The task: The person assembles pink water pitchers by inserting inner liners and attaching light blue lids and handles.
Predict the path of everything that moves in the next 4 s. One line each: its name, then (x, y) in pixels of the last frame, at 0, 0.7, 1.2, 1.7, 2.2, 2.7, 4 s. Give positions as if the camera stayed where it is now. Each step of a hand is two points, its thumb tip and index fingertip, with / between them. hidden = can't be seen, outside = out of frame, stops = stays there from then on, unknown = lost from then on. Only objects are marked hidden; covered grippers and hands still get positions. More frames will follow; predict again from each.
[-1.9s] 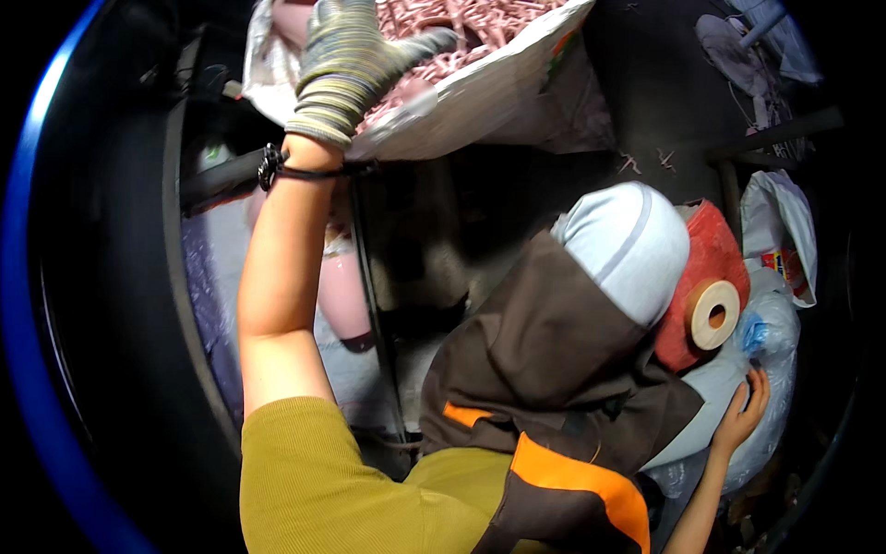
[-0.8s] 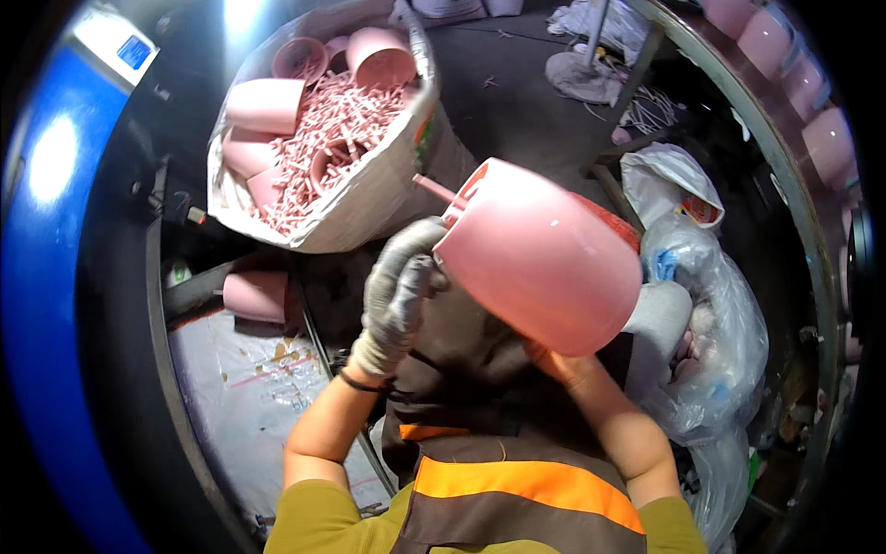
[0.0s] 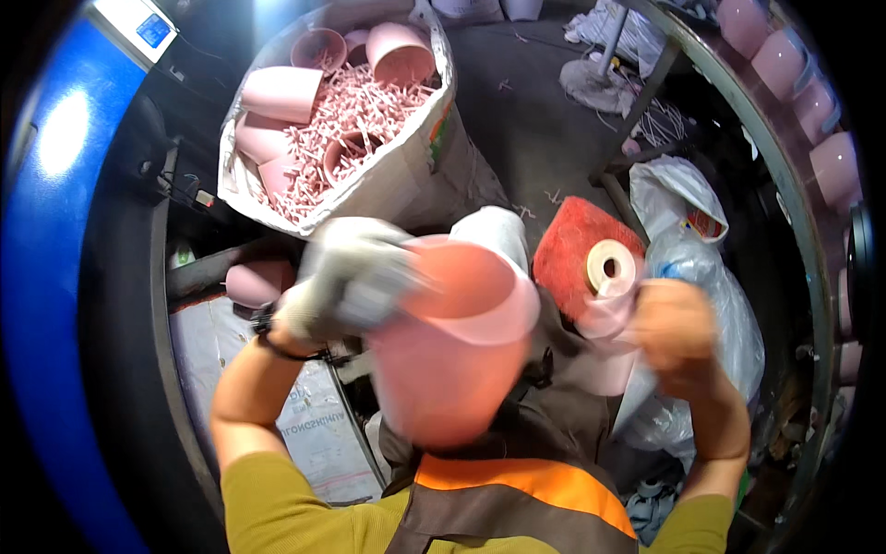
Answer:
pink pitcher body: (450, 343) (665, 396) (689, 415) (597, 402) (555, 377) (552, 380) (542, 406)
light blue lid with handle: hidden hidden hidden (679, 350) (660, 296) (598, 304) (594, 328)
left hand: (408, 275)/(392, 286) (586, 315)/(598, 307) (608, 318)/(604, 317) (660, 368)/(668, 359) (581, 322)/(604, 321) (564, 251)/(595, 292) (592, 349)/(600, 324)
right hand: (616, 327)/(632, 318) (667, 400)/(646, 399) (589, 497)/(598, 495) (703, 290)/(674, 300) (676, 334)/(690, 306) (642, 307)/(623, 299) (617, 365)/(615, 298)

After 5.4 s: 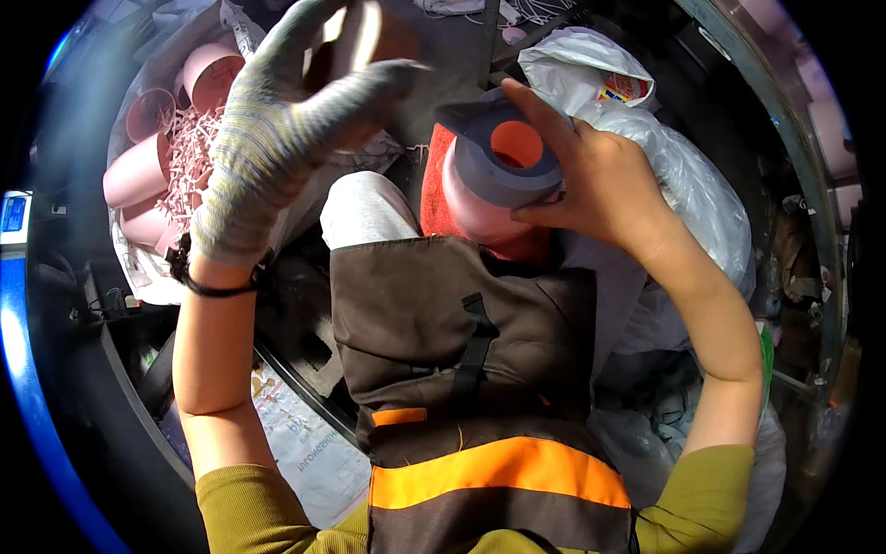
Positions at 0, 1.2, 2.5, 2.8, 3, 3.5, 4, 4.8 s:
pink pitcher body: (216, 346) (216, 346) (216, 346) (206, 350) (214, 349) (208, 346) (347, 369) (464, 366)
light blue lid with handle: (505, 150) (531, 148) hidden hidden hidden hidden hidden hidden
cream ring-shaped pressing tool: (349, 42) (554, 125) (485, 193) stops
left hand: (400, 77)/(367, 2) (564, 174)/(582, 83) (313, 244)/(302, 229) (228, 346)/(206, 341) (237, 351)/(210, 344) (220, 386)/(206, 366) (361, 328)/(323, 337) (411, 318)/(417, 310)
right hand: (526, 208)/(513, 81) (569, 186)/(582, 158) unknown

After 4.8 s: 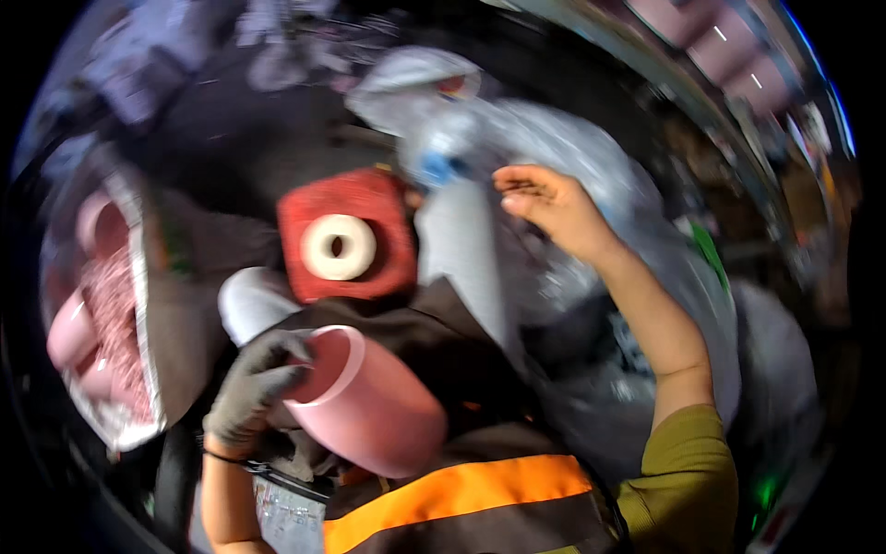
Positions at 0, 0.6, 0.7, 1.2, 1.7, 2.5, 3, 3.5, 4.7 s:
pink pitcher body: (365, 402) (493, 358) (496, 351) (526, 400) (389, 456) (324, 409) (334, 401) (349, 408) (362, 325)
light blue lid with handle: hidden hidden hidden (598, 329) (395, 302) (384, 277) (381, 294) (388, 301) (461, 201)
left hand: (302, 375)/(304, 367) (396, 306)/(399, 289) (401, 305)/(403, 291) (436, 309)/(448, 287) (392, 338)/(394, 260) (310, 277)/(373, 267) (348, 308)/(389, 277) (382, 324)/(387, 287) (369, 257)/(340, 209)
right hand: (507, 215)/(494, 195) (564, 379)/(569, 375) (558, 384)/(562, 380) (601, 319)/(612, 323) (401, 284)/(388, 252) (421, 248)/(410, 248) (418, 269)/(408, 256) (423, 285)/(412, 265) (488, 291)/(454, 159)

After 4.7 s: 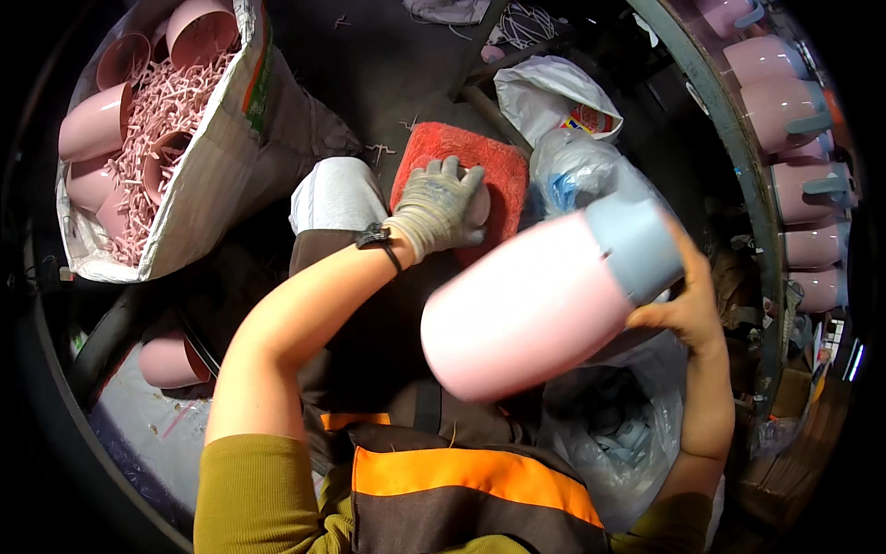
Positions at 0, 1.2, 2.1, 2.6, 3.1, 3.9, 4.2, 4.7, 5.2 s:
pink pitcher body: (523, 307) (474, 188) (509, 266) (471, 358) (463, 360) (467, 361) (465, 369) (467, 384) (463, 399)
light blue lid with handle: (635, 247) (553, 181) (631, 272) (581, 234) (534, 259) (507, 257) (502, 267) (504, 290) (522, 306)
cream ring-shaped pressing tool: (464, 202) (425, 114) (456, 163) stops
left hand: (475, 227)/(470, 166) (453, 131)/(420, 92) (489, 190)/(481, 144) (490, 275)/(513, 276) (476, 248)/(500, 258) (453, 219)/(498, 250) (467, 251)/(501, 255) (497, 315)/(500, 281) (515, 335)/(513, 302)
right hand: (621, 330)/(640, 208) (563, 228)/(574, 184) (578, 348)/(600, 270) (584, 305)/(590, 234) (591, 247)/(558, 235) (560, 250)/(537, 247) (547, 262)/(530, 245) (541, 314)/(535, 256) (536, 371)/(513, 259)

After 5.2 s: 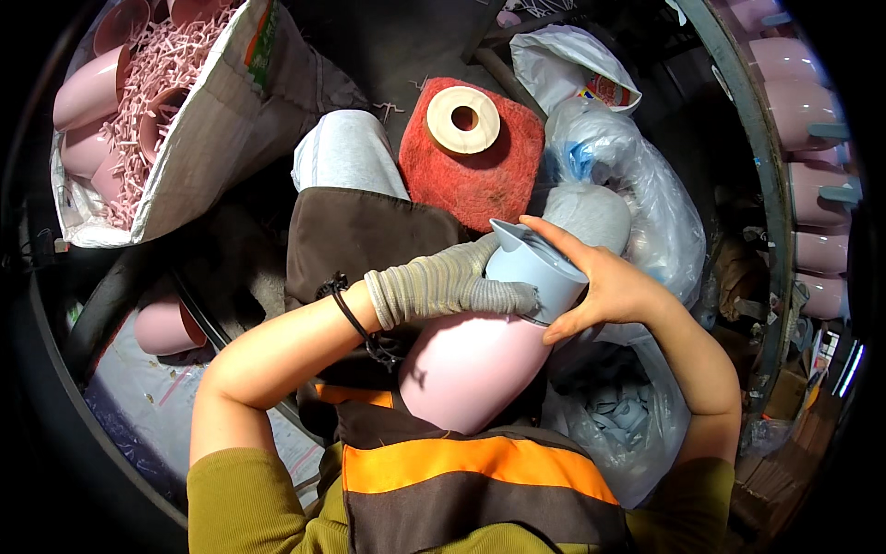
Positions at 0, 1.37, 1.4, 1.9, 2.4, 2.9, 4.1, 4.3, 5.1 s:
pink pitcher body: (471, 368) (509, 188) (510, 188) (516, 166) (517, 171) (531, 165) hidden hidden hidden
pink pitcher body: (169, 327) (169, 327) (169, 327) (169, 327) hidden hidden (157, 335) (165, 333) (300, 294)
light blue lid with handle: (536, 271) hidden hidden (545, 101) (577, 129) (583, 132) hidden hidden hidden
cream ring-shaped pressing tool: (464, 119) (600, 86) (596, 92) (703, 41) (614, 103) (616, 87) (477, 133) stops
left hand: (529, 302)/(526, 267) (607, 130)/(626, 26) (603, 133)/(620, 35) (709, 100)/(709, 4) (612, 146)/(642, 74) (614, 123)/(645, 53) (177, 310)/(162, 294) (174, 323)/(164, 308) (202, 192)/(209, 226)
right hand: (548, 342)/(528, 220) (559, 178)/(584, 76) (565, 174)/(588, 77) (592, 151)/(601, 128) (588, 160)/(596, 137) (603, 167)/(609, 124) (712, 125)/(715, 108) (678, 117)/(676, 96) (419, 344)/(382, 304)

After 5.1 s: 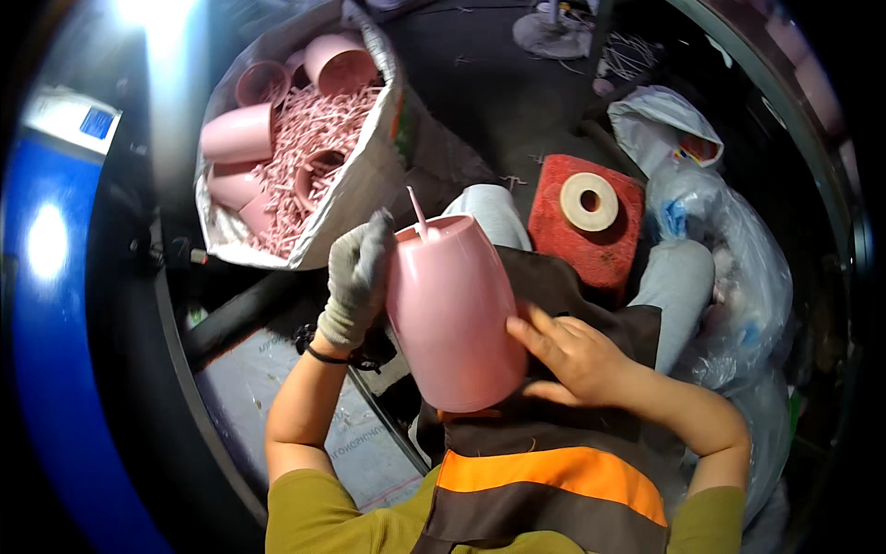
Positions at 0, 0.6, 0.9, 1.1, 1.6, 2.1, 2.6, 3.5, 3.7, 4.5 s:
pink pitcher body: (454, 313) (410, 313) (589, 332) (707, 349) (767, 394) (783, 384) (656, 376) (580, 348) (577, 347) (578, 377)
light blue lid with handle: hidden hidden hidden hidden hidden hidden (673, 307) (613, 269) (612, 275) (612, 296)
left hand: (390, 231)/(388, 257) (341, 257)/(342, 272) (513, 289)/(495, 304) (590, 301)/(595, 295) (625, 307)/(628, 304) (627, 306)/(622, 299) (649, 313)/(658, 301) (556, 232)/(604, 262) (558, 240)/(601, 265) (602, 311)/(610, 286)
right hand: (538, 364)/(515, 324) (568, 200)/(576, 114) (677, 216)/(665, 190) (714, 376)/(707, 373) (624, 443)/(628, 444) (647, 426)/(644, 429) (715, 243)/(686, 244) (668, 273)/(655, 265) (665, 276)/(654, 267) (655, 308)/(651, 291)

